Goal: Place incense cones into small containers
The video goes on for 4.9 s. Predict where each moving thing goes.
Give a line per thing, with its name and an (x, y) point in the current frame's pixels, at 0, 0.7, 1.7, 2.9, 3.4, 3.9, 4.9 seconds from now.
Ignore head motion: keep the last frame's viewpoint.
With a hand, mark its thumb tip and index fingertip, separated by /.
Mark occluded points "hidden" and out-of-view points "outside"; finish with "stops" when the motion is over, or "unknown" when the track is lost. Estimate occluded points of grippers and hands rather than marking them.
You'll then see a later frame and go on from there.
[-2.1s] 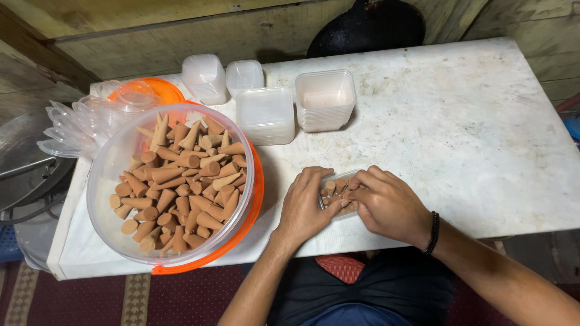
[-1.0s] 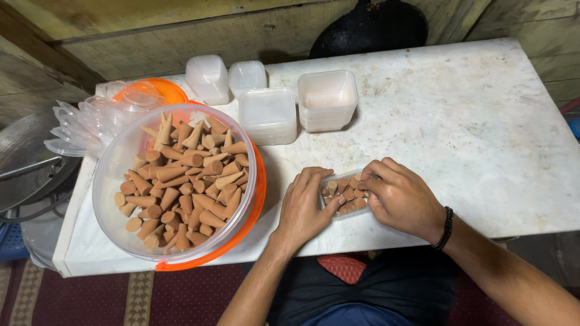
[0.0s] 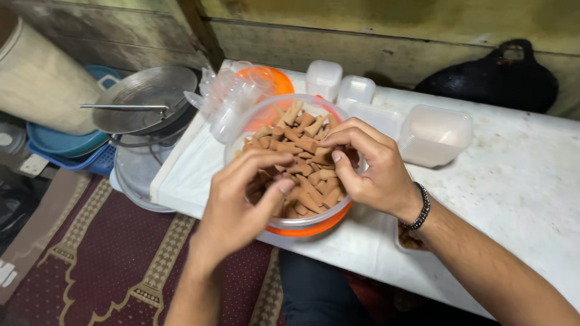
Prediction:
brown incense cone: hidden hidden (453, 232) (427, 242) (430, 244) (433, 242) hidden
left hand: (289, 181)/(289, 160) (292, 178)/(300, 161) (453, 243)/(453, 238) (413, 230)/(411, 199) (421, 224)/(419, 192) (430, 231)/(429, 193) (436, 237)/(438, 194)
right hand: (339, 149)/(324, 146) (321, 147)/(315, 139) (459, 240)/(451, 229) (428, 249)/(431, 245) (428, 250)/(430, 246) (450, 252)/(447, 240) (466, 262)/(449, 244)

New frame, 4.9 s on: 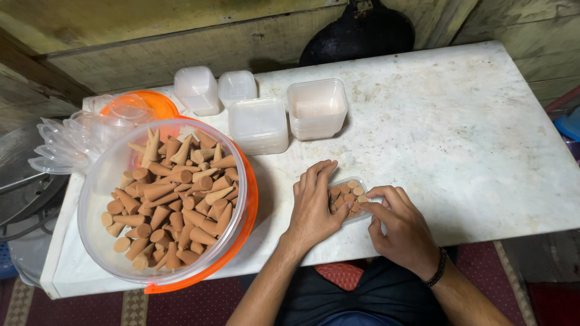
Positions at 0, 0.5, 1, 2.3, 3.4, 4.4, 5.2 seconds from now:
left hand: (348, 205)/(336, 164) (350, 206)/(339, 166) (348, 205)/(340, 169) (76, 220)/(75, 199) (141, 185)/(147, 172) (146, 185)/(151, 174) (142, 190)/(153, 180)
right hand: (379, 217)/(360, 206) (385, 214)/(363, 202) (380, 206)/(359, 195) (205, 160)/(201, 156) (204, 158)/(192, 148) (228, 193)/(227, 192) (217, 176)/(213, 173)

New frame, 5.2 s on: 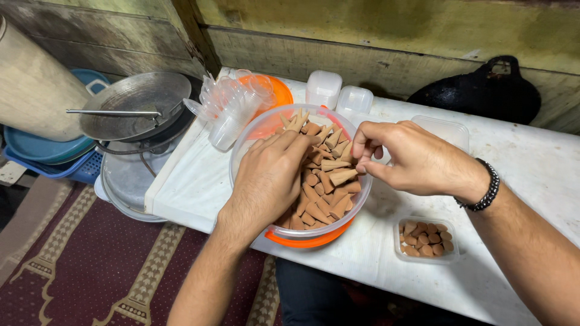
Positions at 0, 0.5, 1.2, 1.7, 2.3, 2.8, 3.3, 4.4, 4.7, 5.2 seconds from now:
tan incense cone: hidden (397, 214) (459, 233) (480, 246) (461, 258) (449, 255) (448, 255) (450, 256) hidden hidden
left hand: (303, 154)/(311, 149) (398, 210)/(403, 179) (463, 236)/(461, 225) (449, 236)/(455, 211) (452, 246)/(455, 204) (452, 245)/(448, 202) (451, 245)/(450, 204) (435, 225)/(437, 200) (424, 228)/(428, 199) (444, 251)/(447, 218)
right hand: (364, 167)/(362, 163) (406, 201)/(419, 195) (470, 255)/(476, 236) (491, 254)/(489, 242) (464, 265)/(459, 262) (454, 263)/(452, 263) (459, 267)/(453, 268) (471, 268)/(456, 262) (464, 266)/(450, 264) (459, 242)/(444, 235)

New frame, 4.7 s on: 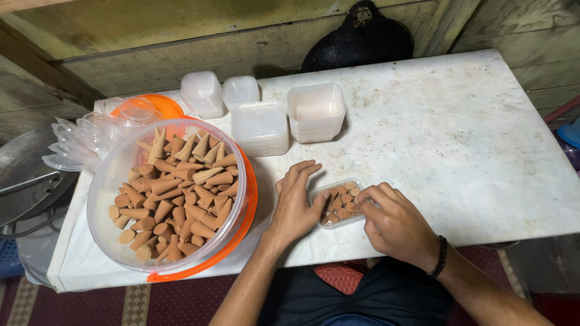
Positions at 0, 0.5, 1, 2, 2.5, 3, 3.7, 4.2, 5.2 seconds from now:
left hand: (326, 196)/(321, 167) (320, 221)/(314, 189) (193, 263)/(178, 238) (89, 205)/(105, 182) (79, 208)/(94, 180) (82, 191)/(105, 172) (124, 194)/(118, 188) (129, 200)/(119, 186) (112, 198)/(113, 197)
right hand: (372, 216)/(361, 218) (343, 203)/(330, 201) (211, 174)/(197, 173) (175, 175)/(157, 205) (183, 170)/(154, 195) (185, 170)/(155, 189) (187, 171)/(155, 186) (187, 173)/(157, 186) (188, 176)/(155, 187)

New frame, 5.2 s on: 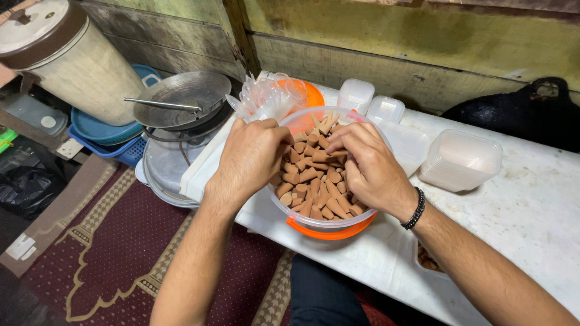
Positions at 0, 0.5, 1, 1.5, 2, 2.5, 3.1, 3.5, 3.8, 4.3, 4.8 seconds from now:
slender tan incense cone: hidden hidden hidden hidden (448, 251) (473, 262) (485, 261) (504, 250) (480, 248) (442, 252) (430, 251)
left hand: (286, 147)/(286, 147) (295, 132)/(302, 131) (291, 138)/(296, 138) (313, 141)/(314, 123) (444, 256)/(438, 249) (474, 271)/(460, 259) (486, 268)/(482, 260) (445, 239)/(447, 224) (424, 234)/(432, 214) (426, 236)/(427, 217) (426, 236)/(427, 218)
right hand: (356, 159)/(330, 154) (357, 158)/(330, 152) (356, 158)/(330, 152) (372, 148)/(359, 144) (472, 237)/(467, 231) (501, 283)/(490, 270) (479, 266)/(485, 262) (521, 260)/(521, 255) (491, 256)/(487, 250) (447, 259)/(446, 254) (436, 257)/(438, 258)

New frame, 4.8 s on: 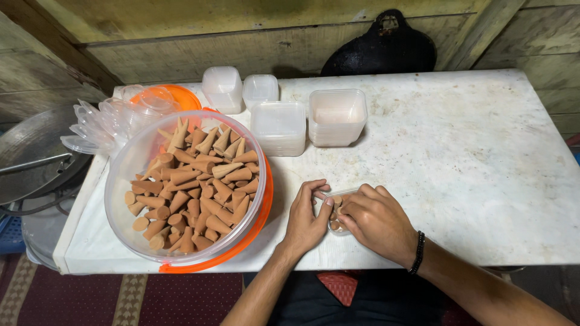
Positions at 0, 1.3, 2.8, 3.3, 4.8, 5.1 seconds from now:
left hand: (329, 200)/(324, 183) (329, 200)/(325, 183) (331, 213)/(327, 182) (330, 213)/(327, 182) (331, 213)/(328, 182) (328, 207)/(319, 182)

